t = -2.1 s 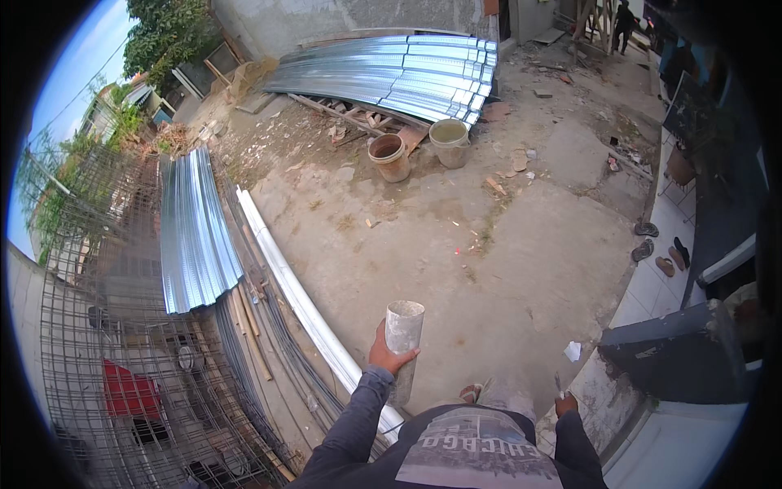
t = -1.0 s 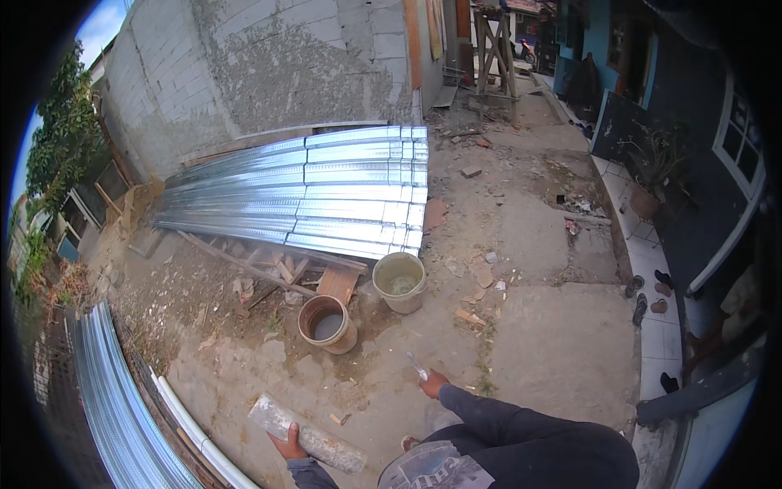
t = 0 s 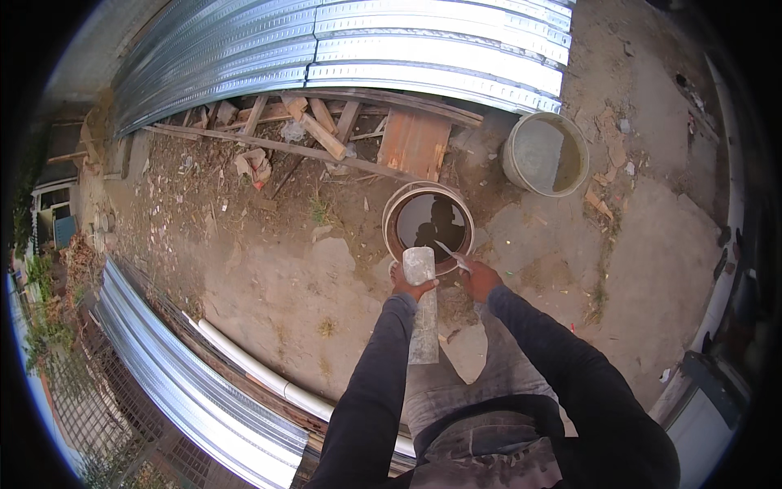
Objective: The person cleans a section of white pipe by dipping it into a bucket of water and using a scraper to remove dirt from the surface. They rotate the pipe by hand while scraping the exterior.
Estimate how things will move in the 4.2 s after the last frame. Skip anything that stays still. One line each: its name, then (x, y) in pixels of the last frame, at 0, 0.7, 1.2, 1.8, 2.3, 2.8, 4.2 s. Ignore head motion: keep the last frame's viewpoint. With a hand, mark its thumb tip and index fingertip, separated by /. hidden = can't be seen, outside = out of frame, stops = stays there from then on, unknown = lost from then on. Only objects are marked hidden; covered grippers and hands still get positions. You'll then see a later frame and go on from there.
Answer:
dirty white pipe section: (422, 306) (439, 267) (437, 268) (434, 273) (441, 272) (445, 269) (438, 265)
small metal scraper: (453, 254) (445, 237) (445, 228) (432, 229) (449, 230) hidden (451, 230)
left hand: (433, 281)/(402, 258) (443, 248)/(433, 245) (440, 252)/(429, 242) (434, 254)/(429, 254) (441, 254)/(434, 255) (440, 254)/(434, 251) (436, 247)/(431, 244)
right hand: (461, 270)/(457, 250) (446, 242)/(448, 241) (442, 237)/(439, 229) (437, 236)/(434, 231) (447, 235)/(448, 229) (445, 232)/(443, 228) (447, 233)/(451, 233)

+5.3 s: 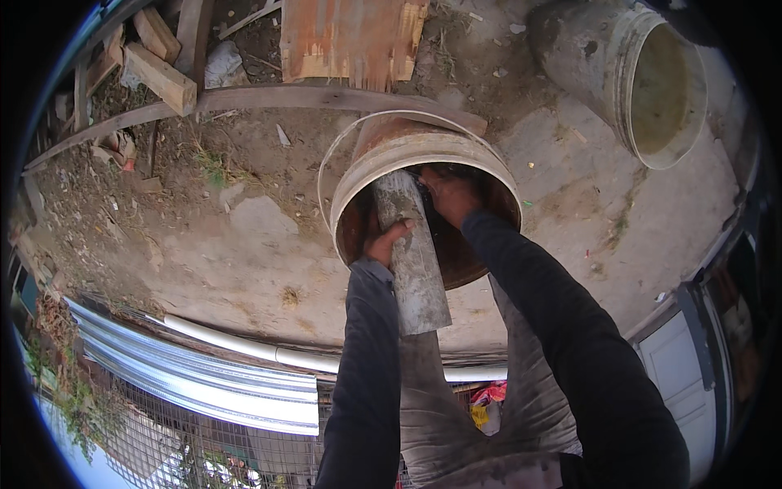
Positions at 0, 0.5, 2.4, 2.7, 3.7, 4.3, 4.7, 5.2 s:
small metal scraper: hidden (396, 182) (409, 179) (409, 173) (406, 172) (412, 174) stops
left hand: (409, 223)/(392, 200) (411, 224)/(385, 197) (422, 223)/(396, 197) (421, 224)/(397, 197) (426, 223)/(394, 196) (426, 232)/(399, 202) (428, 232)/(400, 202) (423, 233)/(406, 211)
right hand: (435, 187)/(422, 175) (426, 193)/(412, 182) (404, 174)/(412, 158) (408, 173)/(418, 159) (415, 173)/(424, 161) (415, 175)/(428, 168) (414, 172)/(426, 167) (411, 189)/(426, 177)

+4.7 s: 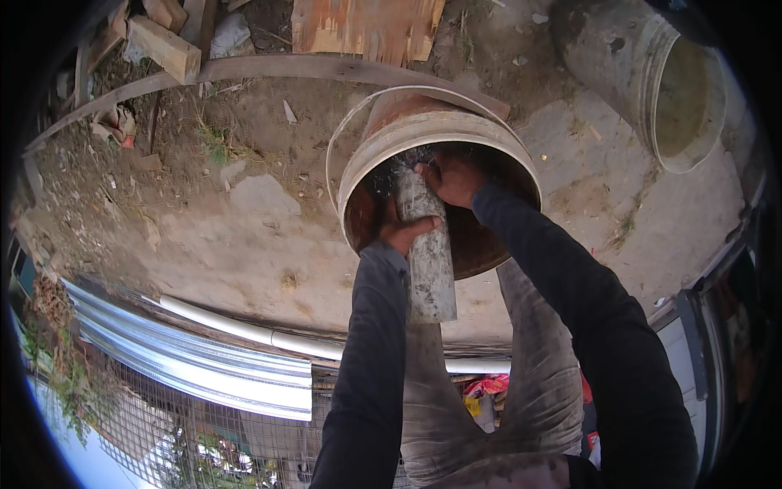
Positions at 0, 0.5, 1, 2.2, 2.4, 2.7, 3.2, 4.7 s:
small metal scraper: (419, 160) (422, 159) (427, 156) hidden hidden hidden (409, 174) (415, 174)
right hand: (425, 156)/(437, 152) (421, 174)/(436, 162) (426, 159)/(438, 148) (416, 163)/(432, 161) (419, 170)/(433, 168) (417, 181)/(428, 173) (416, 178)/(428, 159) (418, 184)/(427, 162)

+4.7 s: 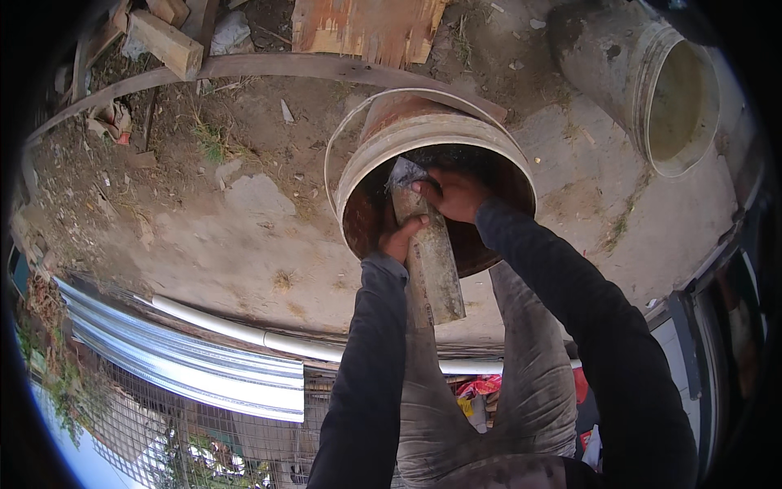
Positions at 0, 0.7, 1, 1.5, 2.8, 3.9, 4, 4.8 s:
dirty white pipe section: (429, 248) (425, 242) (425, 243) (424, 240) (429, 250) (423, 244) (419, 245) (410, 230)
small metal scraper: (412, 175) (462, 192) (460, 197) (448, 190) (410, 169) (413, 159) (406, 160) (401, 145)
left hand: (424, 218)/(411, 194) (425, 225)/(409, 190) (424, 221)/(401, 185) (417, 212)/(405, 188) (429, 215)/(408, 184) (415, 217)/(408, 193) (405, 218)/(403, 200) (420, 214)/(382, 174)
right hand: (415, 185)/(423, 163) (432, 153)/(443, 141) (429, 155)/(441, 151) (432, 158)/(435, 149) (436, 187)/(414, 167) (433, 184)/(416, 171) (432, 178)/(416, 163) (425, 173)/(403, 150)

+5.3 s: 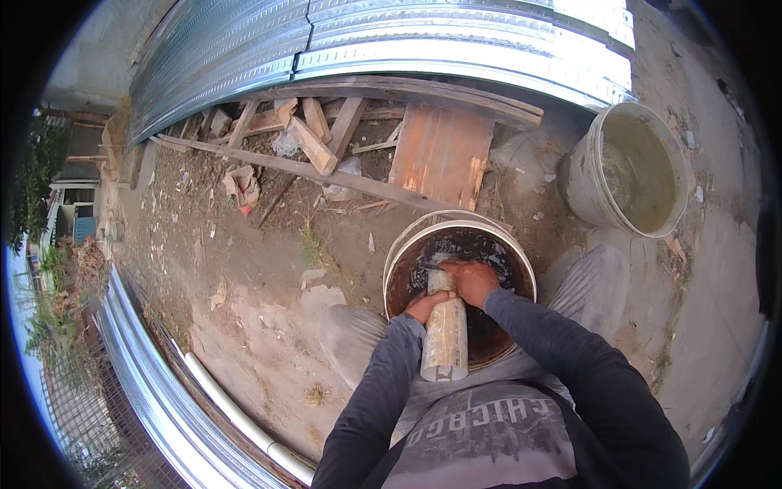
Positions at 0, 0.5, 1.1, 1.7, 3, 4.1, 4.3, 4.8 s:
left hand: (450, 295)/(442, 291) (462, 303)/(448, 282) (463, 315)/(452, 283) (462, 309)/(446, 282) (451, 302)/(441, 280) (453, 295)/(452, 275) (453, 294)/(449, 271) (458, 297)/(453, 269)

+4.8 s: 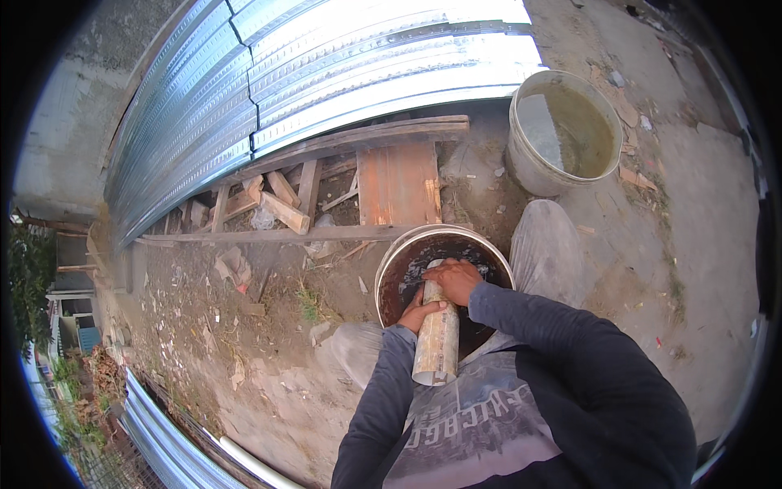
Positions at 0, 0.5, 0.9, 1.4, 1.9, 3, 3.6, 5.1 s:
dirty white pipe section: (437, 326) (428, 318) (436, 319) (425, 320) (424, 331) (423, 322) (437, 310) (428, 317)
small metal scraper: hidden hidden (453, 270) hidden hidden hidden (463, 303) (464, 274)
left hand: (444, 304)/(434, 283) (426, 301)/(427, 281) (443, 296)/(430, 279) (432, 303)/(418, 276) (432, 307)/(421, 289) (427, 304)/(421, 280) (429, 257)/(442, 263) (419, 278)/(430, 276)
right hand: (446, 275)/(434, 269) (450, 265)/(444, 255) (460, 293)/(447, 272) (451, 277)/(439, 252) (438, 291)/(419, 278) (449, 271)/(450, 265) (433, 280)/(449, 289) (458, 274)/(456, 254)

